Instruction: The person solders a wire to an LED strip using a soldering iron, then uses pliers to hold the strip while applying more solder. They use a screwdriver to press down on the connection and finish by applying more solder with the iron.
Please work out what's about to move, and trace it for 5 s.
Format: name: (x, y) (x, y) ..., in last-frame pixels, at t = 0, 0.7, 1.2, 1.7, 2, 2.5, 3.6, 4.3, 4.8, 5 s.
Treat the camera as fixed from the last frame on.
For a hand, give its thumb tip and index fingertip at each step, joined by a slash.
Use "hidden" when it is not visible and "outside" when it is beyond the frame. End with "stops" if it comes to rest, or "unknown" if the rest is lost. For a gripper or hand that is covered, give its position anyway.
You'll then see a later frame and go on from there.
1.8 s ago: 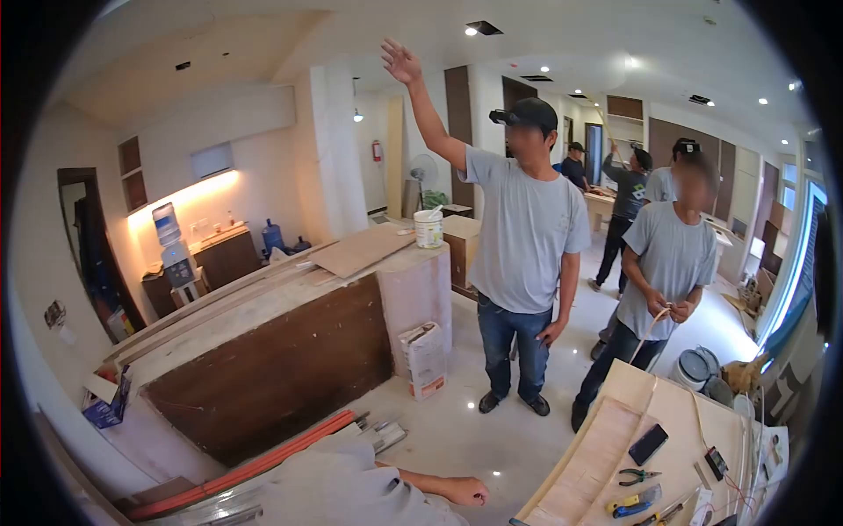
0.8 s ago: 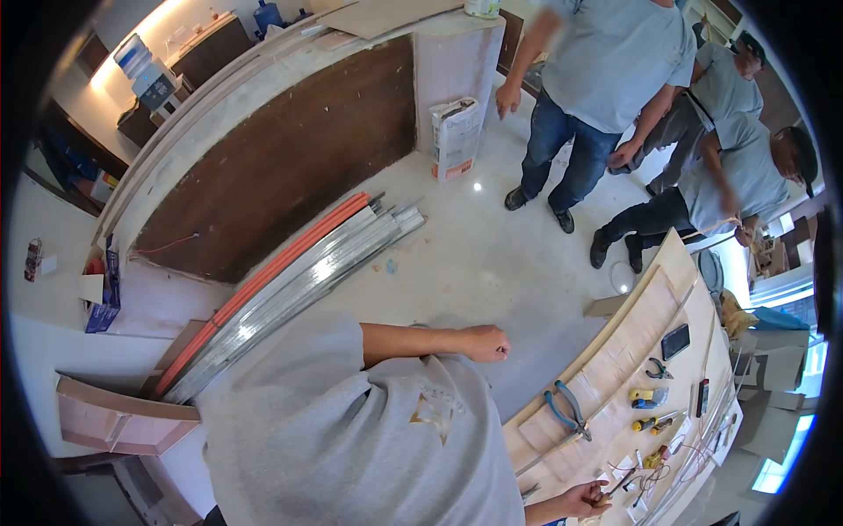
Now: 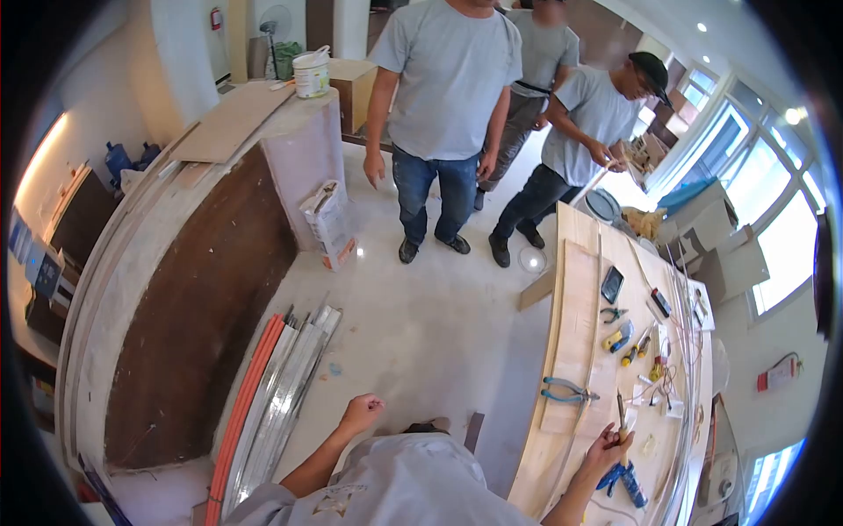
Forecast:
wooden-handled soldering iron: (622, 423) (635, 423) (632, 445) (624, 442) (626, 425) (613, 431) (621, 414) stops
thin piece of solder wire: hidden hidden (544, 371) (563, 368) (562, 364) hidden hidden hidden hidden hidden
left hand: (382, 406)/(382, 405) (436, 381)/(433, 384) (540, 372)/(533, 371) (565, 370)/(562, 370) (562, 362)/(560, 362) (576, 378)/(571, 378) (553, 378)/(549, 377) (653, 219)/(644, 196) (599, 293)/(595, 293) (574, 332)/(571, 335)
right hand: (636, 433)/(622, 438) (644, 430)/(635, 436) (643, 455)/(636, 453) (636, 452)/(629, 449) (637, 433)/(631, 432) (625, 437)/(619, 438) (632, 419)/(623, 423) stops

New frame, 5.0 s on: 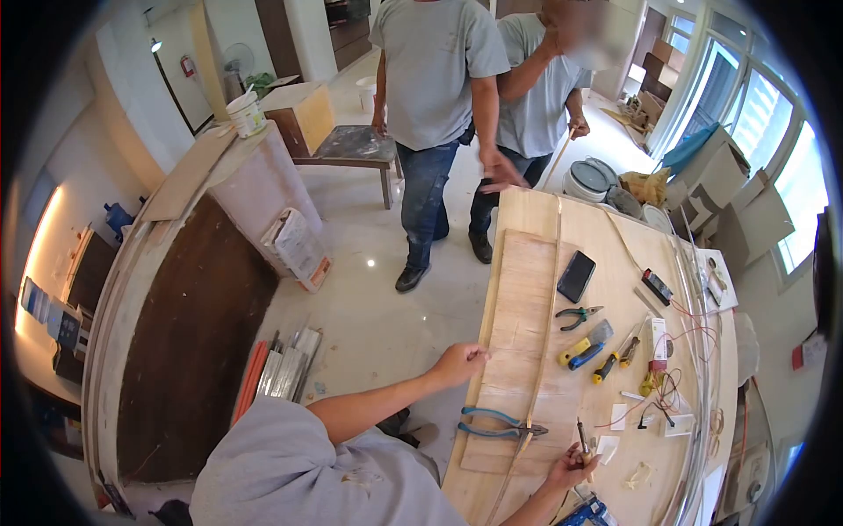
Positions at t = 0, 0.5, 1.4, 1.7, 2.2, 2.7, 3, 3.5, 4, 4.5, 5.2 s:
wooden-handled soldering iron: (584, 448) (585, 450) (582, 448) (581, 451) (582, 445) (584, 449) (584, 448) (582, 448) (565, 468) (559, 464) (576, 464)
left hand: (487, 355)/(487, 359) (482, 400)/(483, 400) (499, 399)/(499, 397) (497, 401)/(496, 398) (498, 400)/(498, 398) (499, 399)/(499, 397) (499, 398)/(497, 396) (505, 405)/(505, 403) (517, 400)/(518, 398) (505, 399)/(505, 399) (459, 370)/(460, 368)
right hand: (601, 457)/(585, 462) (600, 456)/(587, 460) (599, 456)/(592, 453) (595, 458)/(588, 457) (600, 457)/(585, 459) (600, 458)/(583, 461) (598, 458)/(586, 459) (596, 456)/(588, 456) (578, 478)/(570, 478) (565, 478)/(564, 475) (580, 480)/(583, 469)

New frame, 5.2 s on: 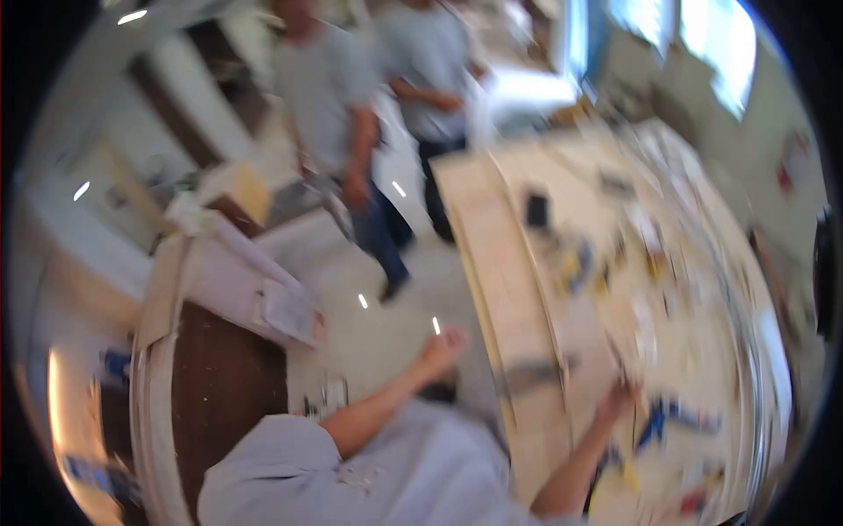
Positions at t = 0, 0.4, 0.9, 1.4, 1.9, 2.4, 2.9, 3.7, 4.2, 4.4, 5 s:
wooden-handled soldering iron: (624, 375) (612, 372) (608, 378) (611, 384) (600, 392) (600, 390) (600, 396) (605, 326) (734, 497) (649, 451) (600, 392)
thin piece of solder wire: hidden (546, 335) (549, 341) (553, 346) (556, 345) (557, 344) (543, 322) (521, 288) (535, 308) (541, 317) (558, 342)
left hand: (469, 340)/(469, 339) (538, 333)/(542, 329) (541, 340)/(545, 336) (545, 340)/(550, 338) (547, 339)/(551, 337) (547, 338)/(551, 335) (547, 335)/(552, 333) (532, 300)/(532, 299) (535, 308)/(537, 307) (542, 322)/(546, 319) (550, 335)/(556, 334)
right hand: (636, 387)/(634, 376) (636, 377)/(625, 379) (635, 378)/(621, 380) (638, 386)/(622, 385) (623, 394)/(612, 394) (623, 392)/(611, 393) (622, 399)/(608, 396) (629, 340)/(612, 337) (736, 505)/(733, 486) (671, 461)/(667, 445) (617, 392)/(610, 400)

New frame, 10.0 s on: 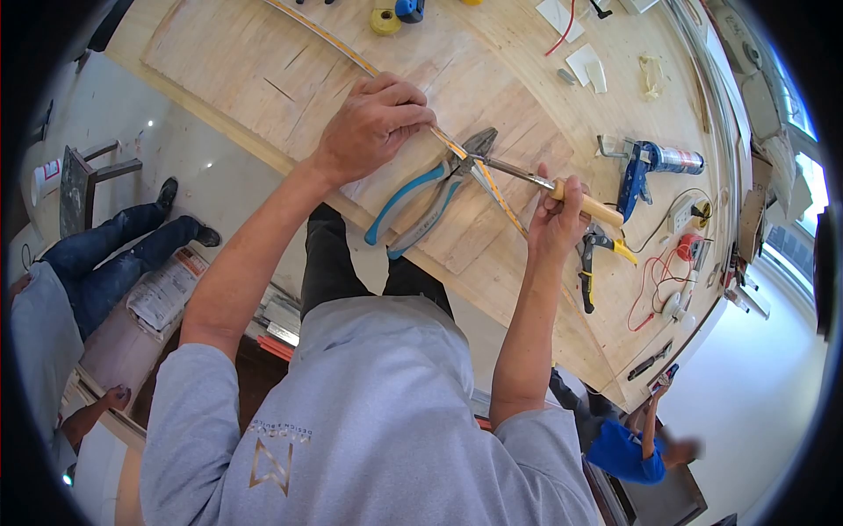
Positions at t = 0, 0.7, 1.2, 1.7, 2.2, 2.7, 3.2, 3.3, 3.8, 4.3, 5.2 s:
wooden-handled soldering iron: (549, 185) (549, 184) (549, 184) (549, 185) (548, 183) (550, 183) (582, 192) (582, 206) (563, 209) (561, 204) (565, 220)
thin piece of solder wire: (441, 135) (442, 135) (442, 136) (441, 135) (441, 134) (440, 122) (425, 107) (414, 122) (443, 148) (451, 145) (452, 201)
right hand: (575, 179)/(568, 194) (575, 178)/(569, 194) (575, 178)/(569, 195) (575, 177)/(567, 195) (575, 177)/(568, 194) (579, 179)/(565, 193) (614, 196)/(593, 209) (617, 210)/(597, 223) (588, 209)/(576, 217) (589, 208)/(571, 218) (594, 224)/(576, 231)

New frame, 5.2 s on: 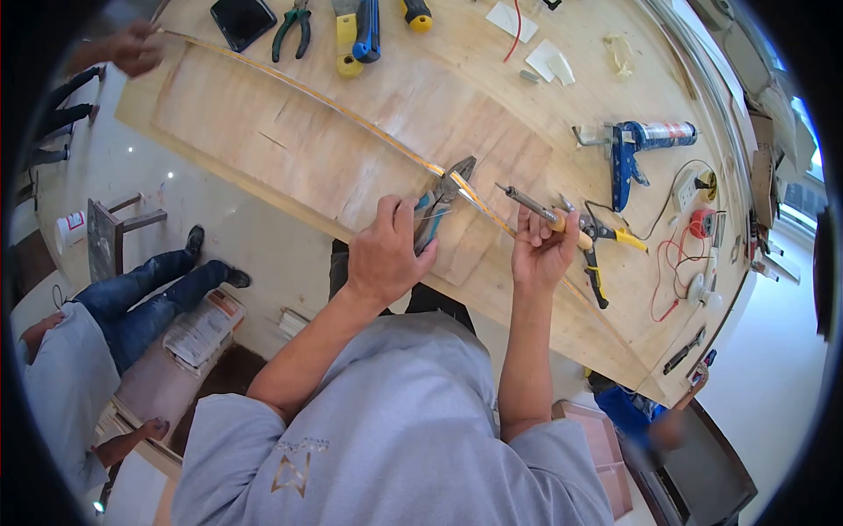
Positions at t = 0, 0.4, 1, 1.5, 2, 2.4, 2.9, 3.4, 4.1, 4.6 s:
wooden-handled soldering iron: (548, 216) (544, 214) (546, 214) (544, 215) (545, 214) (537, 224) (529, 228) (526, 223) stops
thin piece of solder wire: (433, 216) (436, 197) (437, 157) (428, 145) (431, 147) (431, 161) stops
left hand: (429, 242)/(414, 201) (416, 213)/(408, 195) (434, 175)/(434, 159) (424, 165)/(406, 143) (426, 166)/(419, 144) (404, 161)/(421, 156) stops
right hand: (578, 214)/(560, 225) (575, 212)/(555, 217) (577, 215)/(557, 222) (576, 217)/(556, 217) (576, 217)/(556, 217) (565, 226)/(552, 230) (554, 227)/(549, 236) (549, 223)/(544, 231) stops

